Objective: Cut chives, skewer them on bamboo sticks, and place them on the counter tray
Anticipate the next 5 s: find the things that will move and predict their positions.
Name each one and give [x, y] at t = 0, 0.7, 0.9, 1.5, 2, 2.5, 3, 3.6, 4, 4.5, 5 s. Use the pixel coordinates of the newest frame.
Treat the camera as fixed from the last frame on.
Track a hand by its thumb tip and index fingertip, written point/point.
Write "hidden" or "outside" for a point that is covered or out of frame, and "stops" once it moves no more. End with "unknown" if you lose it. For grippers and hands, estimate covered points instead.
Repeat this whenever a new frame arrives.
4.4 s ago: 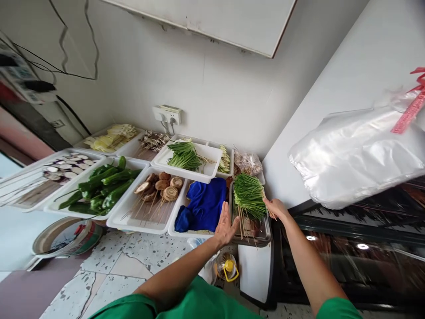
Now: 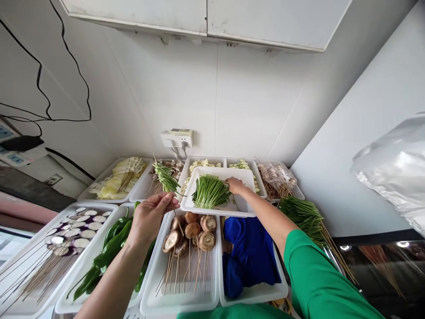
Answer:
bunch of chive skewers: [167, 179] [168, 193] [168, 197] [205, 183] [226, 179] [270, 207] [311, 189] [306, 232] [304, 254] [312, 245] [307, 236]
left hand: [173, 195]/[174, 195] [170, 215]/[173, 215] [172, 218]/[175, 217] [221, 198]/[222, 198] [242, 226]/[209, 192] [297, 246]/[270, 209] [332, 211]/[332, 184] [331, 259]/[341, 235] [322, 274]/[334, 261] [336, 266]/[341, 252] [333, 270]/[332, 244]

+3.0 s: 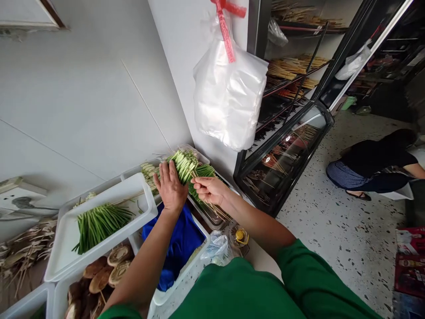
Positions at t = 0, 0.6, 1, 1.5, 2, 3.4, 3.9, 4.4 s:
bunch of chive skewers: [185, 167] [203, 196] [217, 211] [225, 199] [223, 194] [219, 200] [207, 211] [218, 184]
left hand: [184, 180]/[170, 162] [200, 213]/[197, 192] [213, 222]/[217, 206] [226, 206]/[226, 194] [232, 207]/[223, 192] [222, 203]/[226, 194] [206, 226]/[201, 198] unknown
right hand: [194, 180]/[192, 183] [219, 210]/[216, 217] [232, 225]/[230, 228] [238, 207]/[236, 212] [237, 201]/[241, 208] [222, 208]/[221, 210] [206, 232]/[209, 238] [238, 196]/[242, 205]

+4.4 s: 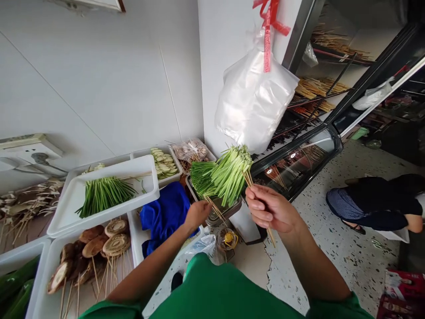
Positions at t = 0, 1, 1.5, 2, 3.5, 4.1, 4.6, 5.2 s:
bunch of chive skewers: [232, 175] [208, 180] [210, 183] [215, 189] [214, 181] [214, 180] [214, 180] [209, 180]
right hand: [249, 189]/[251, 198] [217, 179]/[215, 183] [219, 188]/[216, 191] unknown

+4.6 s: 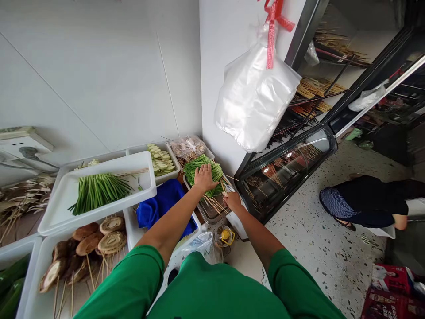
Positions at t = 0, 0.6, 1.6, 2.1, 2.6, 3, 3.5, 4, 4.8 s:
bunch of chive skewers: [212, 177] [208, 178] [203, 186] stops
bunch of chive skewers: [100, 191] [100, 191] [100, 191] [80, 199] [112, 166] [182, 155] [204, 162] [210, 158] [210, 161]
left hand: [219, 182]/[209, 164] [213, 177]/[203, 162] [5, 262]/[22, 249] [26, 254]/[31, 240] [130, 179]/[66, 160] [186, 168]/[163, 140] [207, 169]/[197, 153] [211, 165]/[201, 149] [213, 165]/[203, 152]
right hand: [223, 198]/[224, 200] [230, 205]/[235, 201] [126, 183]/[128, 182] [113, 180]/[118, 183] [150, 171]/[152, 175] [197, 169]/[196, 175] [210, 174]/[214, 176] [217, 171]/[216, 176] [241, 186]/[236, 190]

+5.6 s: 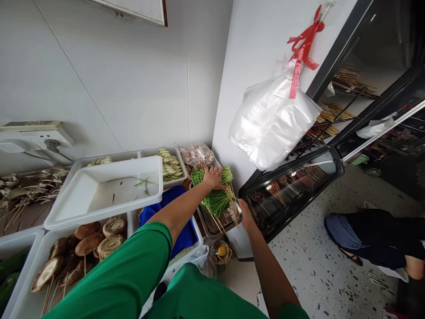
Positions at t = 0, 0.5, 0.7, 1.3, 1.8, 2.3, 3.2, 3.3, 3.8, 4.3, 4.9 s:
white plastic tray: [108, 191] [108, 191] [108, 191] [108, 191] [108, 191] [108, 191] [107, 188] [103, 184] [156, 254] outside outside
bunch of chive skewers: [224, 177] [223, 177] [222, 177] [215, 181] stops
left hand: [228, 189]/[222, 167] [228, 190]/[221, 167] [229, 185]/[220, 165] [184, 176]/[192, 170] [99, 236]/[121, 230] [106, 224]/[122, 224] [108, 211]/[106, 209] [102, 211]/[98, 211] outside outside outside
right hand: [240, 201]/[240, 199] [240, 202]/[241, 200] [242, 204]/[241, 203] [247, 208]/[251, 203] [200, 183]/[206, 171] [198, 182]/[204, 170] [239, 239]/[237, 233] [235, 247]/[235, 239] [197, 282]/[202, 248] outside outside

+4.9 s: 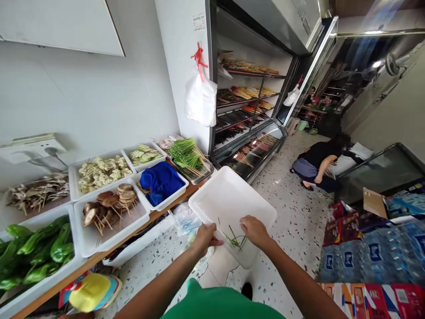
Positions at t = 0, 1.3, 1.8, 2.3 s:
white plastic tray: [232, 214] [257, 215] [228, 207] [192, 223]
left hand: [219, 228]/[219, 227] [245, 232]/[242, 231] [215, 228]/[217, 228] [180, 241]/[182, 246]

